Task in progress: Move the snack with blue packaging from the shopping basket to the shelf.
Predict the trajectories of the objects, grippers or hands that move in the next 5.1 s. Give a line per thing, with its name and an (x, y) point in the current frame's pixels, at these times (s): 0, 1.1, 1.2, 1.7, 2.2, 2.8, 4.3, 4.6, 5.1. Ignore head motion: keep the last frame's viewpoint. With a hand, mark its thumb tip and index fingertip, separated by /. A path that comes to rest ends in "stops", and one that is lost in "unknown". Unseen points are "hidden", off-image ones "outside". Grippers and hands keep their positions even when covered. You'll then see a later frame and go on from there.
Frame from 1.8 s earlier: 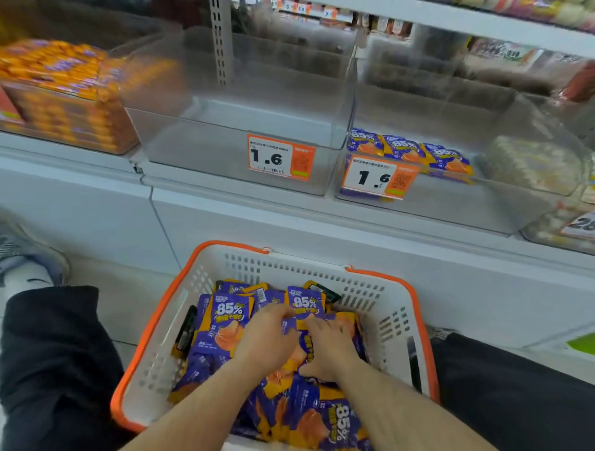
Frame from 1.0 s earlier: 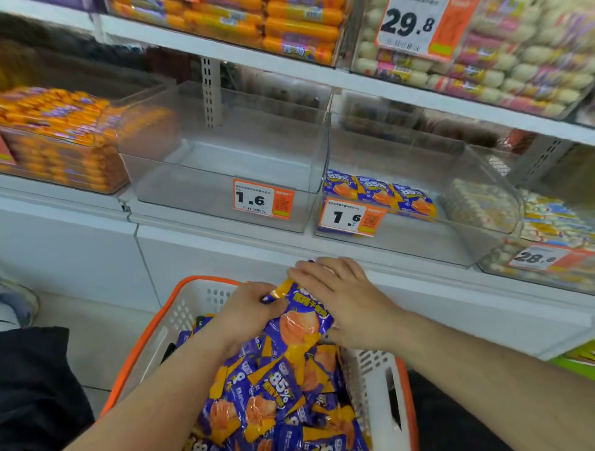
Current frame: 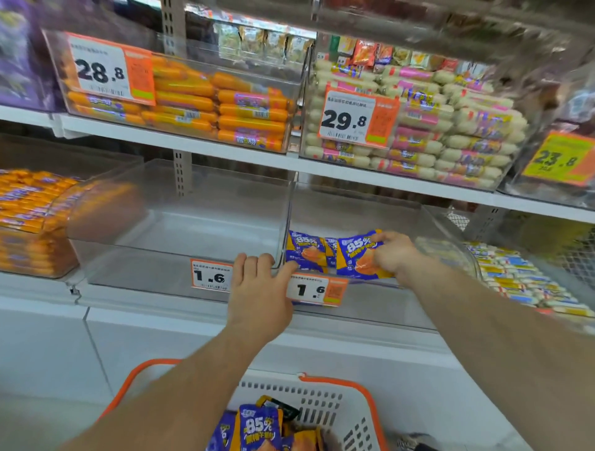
blue snack packet: (361, 256) (358, 300) stops
blue snack packet: hidden hidden hidden hidden outside outside (409, 300) (410, 306) (409, 309)
left hand: (276, 308)/(283, 272) (280, 300)/(284, 267) (279, 301)/(285, 267) (280, 305)/(291, 257) outside/(238, 427) outside/(226, 432) (318, 321)/(323, 276) (321, 317)/(324, 275) (324, 315)/(325, 275)
right hand: (360, 269)/(366, 247) (325, 271)/(318, 269) (307, 274)/(310, 282) (317, 245)/(313, 252) outside outside/(256, 447) (408, 296)/(420, 304) (395, 296)/(402, 296) (394, 305)/(393, 307)

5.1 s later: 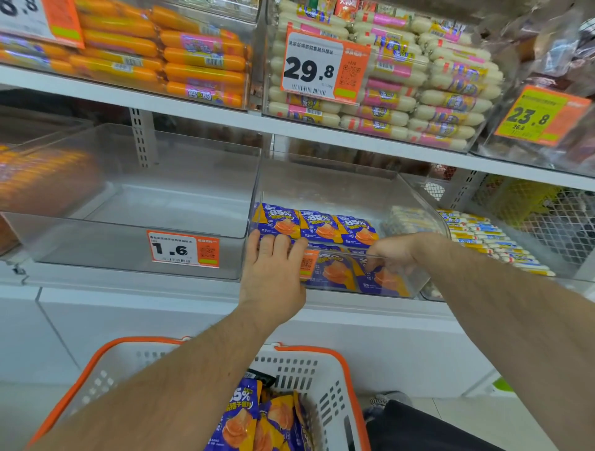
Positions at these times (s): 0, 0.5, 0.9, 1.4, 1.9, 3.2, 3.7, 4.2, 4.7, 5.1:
blue snack packet: hidden hidden (238, 413) (226, 416) (237, 373) (289, 205) (280, 212) (279, 217) (276, 216) (282, 218)
left hand: (295, 285)/(296, 245) (299, 279)/(306, 222) (236, 414)/(238, 383) (194, 445)/(202, 422) (227, 390)/(193, 362) (250, 220)/(246, 211) (250, 219)/(248, 206) (251, 220)/(245, 208) (255, 220)/(251, 198) (235, 319)/(227, 284)
right hand: (366, 273)/(366, 275) (377, 230)/(383, 239) (275, 389)/(280, 395) (240, 415)/(269, 417) (246, 393)/(240, 383) (305, 202)/(302, 197) (291, 226)/(290, 222) (292, 233)/(285, 215) (286, 225)/(287, 213) (271, 298)/(266, 289)

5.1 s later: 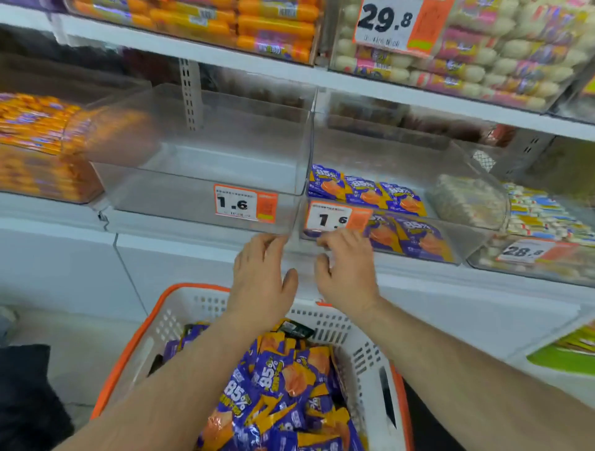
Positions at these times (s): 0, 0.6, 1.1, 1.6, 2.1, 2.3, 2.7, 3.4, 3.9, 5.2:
blue snack packet: (282, 375) (274, 384) (286, 303) (336, 210) (389, 170) (378, 175) (361, 188) stops
left hand: (292, 270)/(284, 239) (258, 362)/(256, 340) (281, 329)/(270, 309) (317, 236)/(324, 215) (319, 178)/(311, 140) (318, 178)/(313, 134) (317, 176)/(311, 131) (322, 180)/(313, 136) (273, 309)/(279, 288) (286, 292)/(290, 289)
right hand: (325, 254)/(320, 246) (288, 375)/(297, 369) (306, 320)/(297, 313) (355, 235)/(345, 203) (391, 174)/(397, 164) (384, 179)/(385, 171) (364, 188)/(378, 182) (389, 173)/(385, 160) (311, 357)/(312, 363) (316, 261)/(327, 231)

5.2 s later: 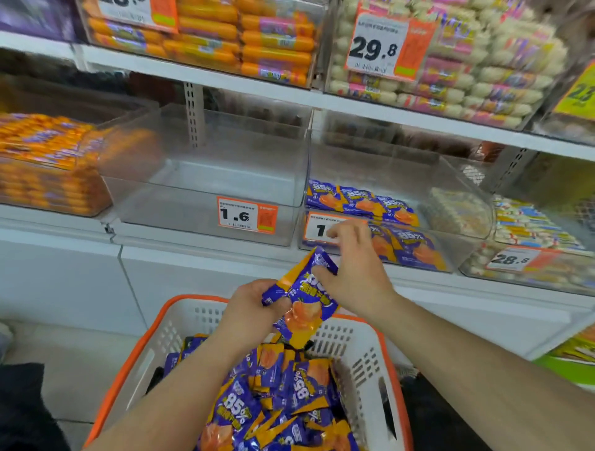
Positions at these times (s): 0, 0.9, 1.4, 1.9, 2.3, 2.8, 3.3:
blue snack packet: (303, 299) (402, 186) (403, 202) (393, 207) (392, 204) (398, 206) (398, 206)
left hand: (286, 298)/(289, 295) (343, 190)/(339, 175) (363, 203)/(344, 219) (363, 206)/(346, 220) (362, 199)/(352, 208) (294, 301)/(302, 295) (273, 373)/(280, 369)
right hand: (315, 268)/(324, 240) (411, 186)/(420, 177) (410, 196)/(413, 194) (397, 212)/(395, 205) (393, 210)/(393, 205) (337, 268)/(333, 265) (313, 437)/(322, 438)

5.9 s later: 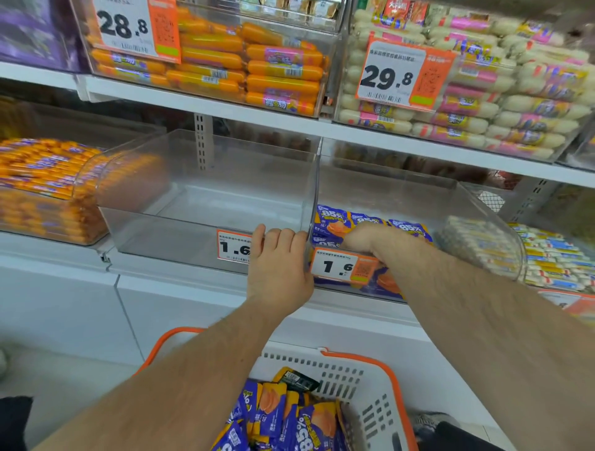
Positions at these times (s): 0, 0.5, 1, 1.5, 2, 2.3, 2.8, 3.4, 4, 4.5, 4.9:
blue snack packet: hidden (306, 442) (295, 447) (308, 398) (356, 251) (402, 225) (393, 273) (391, 277) stops
left hand: (301, 271)/(299, 244) (282, 383)/(279, 340) (261, 447)/(262, 409) (293, 398)/(297, 396) (348, 256)/(349, 249) (322, 293)/(325, 249) (317, 285)/(323, 246) (324, 278)/(338, 223) (269, 450)/(270, 406) outside/(265, 427) outside/(263, 405)

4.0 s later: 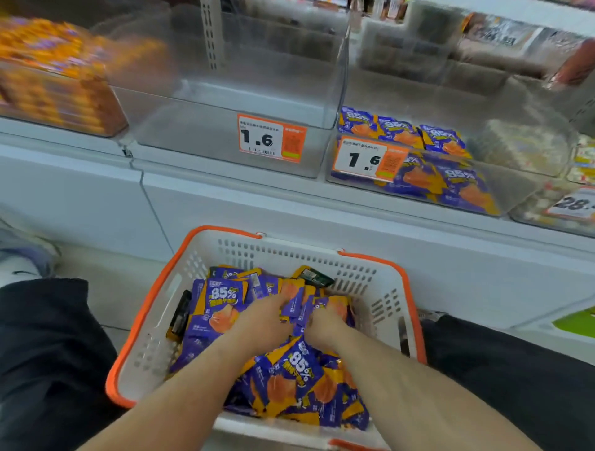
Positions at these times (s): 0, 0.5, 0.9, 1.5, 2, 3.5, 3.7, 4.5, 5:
blue snack packet: hidden hidden (301, 333) (383, 175) (451, 155) hidden (469, 186) stops
blue snack packet: hidden hidden hidden hidden hidden hidden hidden (326, 349) (340, 273)
left hand: (291, 320)/(291, 290) (285, 328)/(286, 305) (290, 321)/(285, 289) (355, 209)/(371, 200) (422, 166)/(441, 159) (375, 194)/(389, 147) (382, 195)/(401, 134) (305, 322)/(311, 303) (311, 247)/(290, 239)
right hand: (314, 333)/(316, 335) (310, 351)/(318, 346) (319, 314)/(307, 312) (377, 185)/(407, 152) (415, 106)/(444, 108) unknown

